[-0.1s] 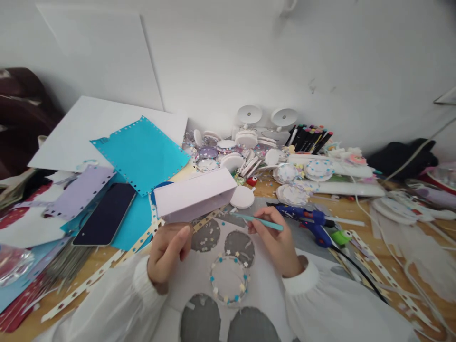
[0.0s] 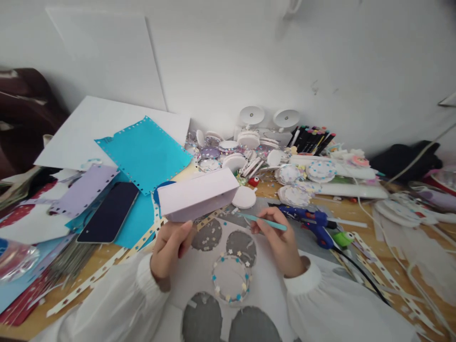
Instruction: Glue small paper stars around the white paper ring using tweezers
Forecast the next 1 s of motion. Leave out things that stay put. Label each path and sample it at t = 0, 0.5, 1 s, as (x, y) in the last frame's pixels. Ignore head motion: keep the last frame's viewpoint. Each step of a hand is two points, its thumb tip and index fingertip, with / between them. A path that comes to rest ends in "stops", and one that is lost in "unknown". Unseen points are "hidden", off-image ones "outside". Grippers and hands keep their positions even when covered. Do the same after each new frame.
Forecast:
teal-handled tweezers: (264, 221) (266, 229) (254, 225)
left hand: (188, 221)/(176, 260) (200, 228)/(183, 260) (204, 229)/(186, 262)
right hand: (259, 219)/(259, 219) (256, 224)/(260, 226) (245, 224)/(248, 226)

